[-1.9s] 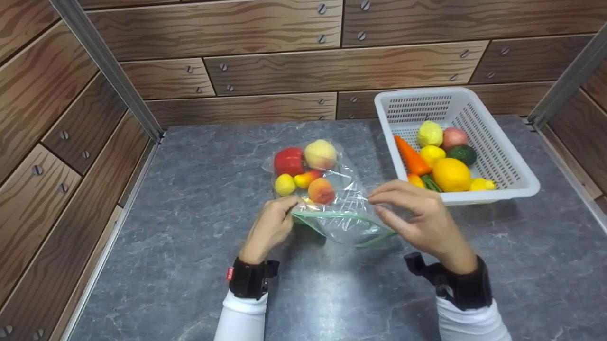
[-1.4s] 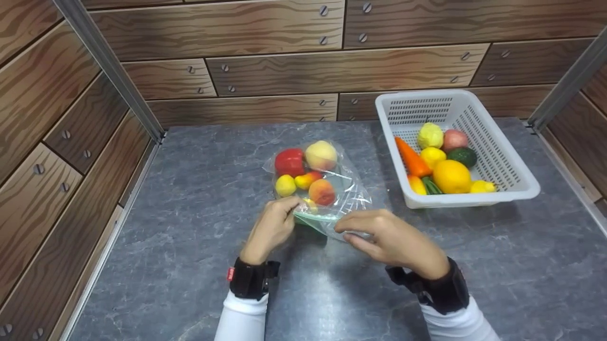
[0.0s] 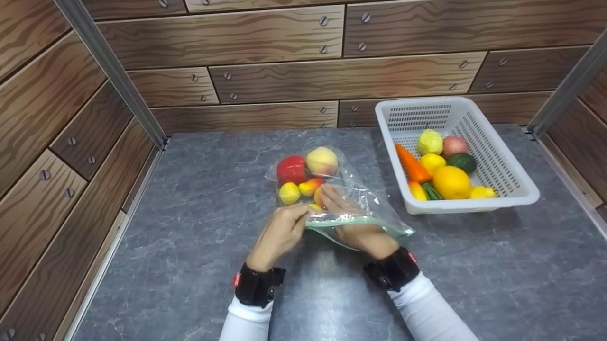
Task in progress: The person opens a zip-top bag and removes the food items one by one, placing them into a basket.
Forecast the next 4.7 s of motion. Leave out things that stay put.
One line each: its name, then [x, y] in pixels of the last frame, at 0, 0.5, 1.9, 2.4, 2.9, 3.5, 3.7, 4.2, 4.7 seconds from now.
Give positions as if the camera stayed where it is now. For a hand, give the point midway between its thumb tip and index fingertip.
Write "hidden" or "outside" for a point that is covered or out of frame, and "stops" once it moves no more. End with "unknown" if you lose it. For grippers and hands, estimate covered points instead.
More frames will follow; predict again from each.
red-yellow peach: [324, 196] [337, 199] [340, 221] [339, 229] [346, 234] [376, 218] [393, 203] [435, 172] [441, 179]
left hand: [324, 219] [321, 219] [315, 219] [310, 218] stops
right hand: [337, 208] [348, 207] [347, 223] [342, 228] [351, 238] [382, 219] [400, 205] [443, 174] [447, 179]

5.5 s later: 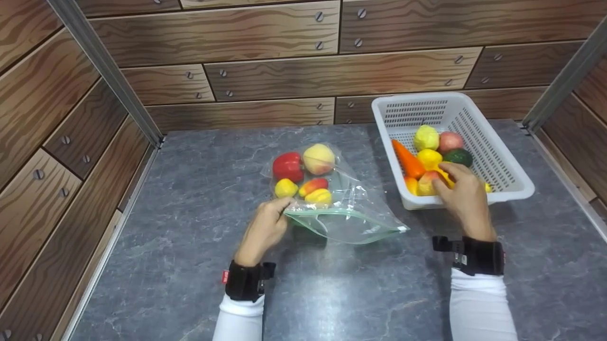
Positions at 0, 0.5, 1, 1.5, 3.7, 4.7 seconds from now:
yellow lemon: [319, 197] [319, 197] [319, 197] [319, 197] [334, 222] [351, 223]
right hand: [441, 176] [417, 177] [359, 226] [334, 224] [341, 222] [357, 224]

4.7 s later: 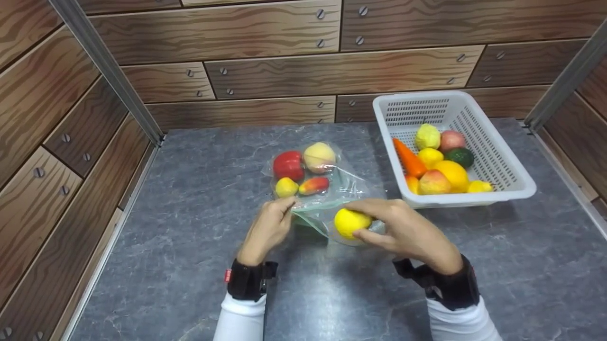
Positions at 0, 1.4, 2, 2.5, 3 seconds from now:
yellow lemon: [352, 223] [418, 168] [411, 168] [403, 155] [403, 155]
right hand: [358, 224] [426, 169] [422, 173] [412, 175] [377, 217]

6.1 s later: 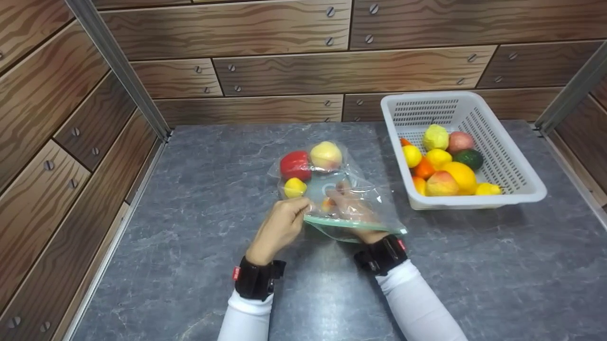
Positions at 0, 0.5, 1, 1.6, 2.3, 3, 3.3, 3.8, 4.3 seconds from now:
red-yellow mango: [333, 204] [336, 206] [339, 209] [356, 219] [384, 211] [417, 176] [430, 162] [434, 165] [426, 163]
left hand: [320, 216] [316, 213] [313, 210] [313, 206] [311, 207] stops

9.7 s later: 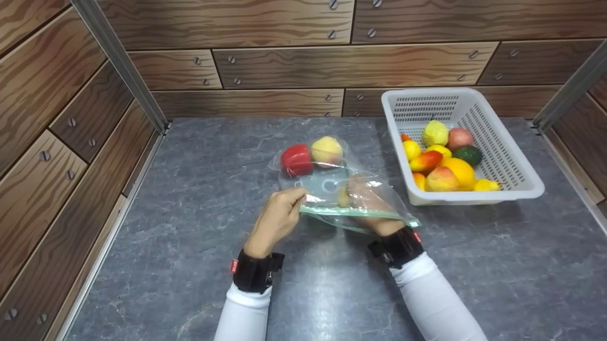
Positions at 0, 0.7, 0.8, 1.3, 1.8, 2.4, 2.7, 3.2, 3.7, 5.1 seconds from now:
small yellow pear: [347, 197] [350, 211] [352, 213] [362, 215] [363, 218] [375, 211] [398, 193] [453, 160] [472, 173] [473, 180]
right hand: [353, 198] [355, 211] [357, 211] [363, 216] [367, 219] [385, 211] [408, 195] [460, 165] [479, 172] [401, 208]

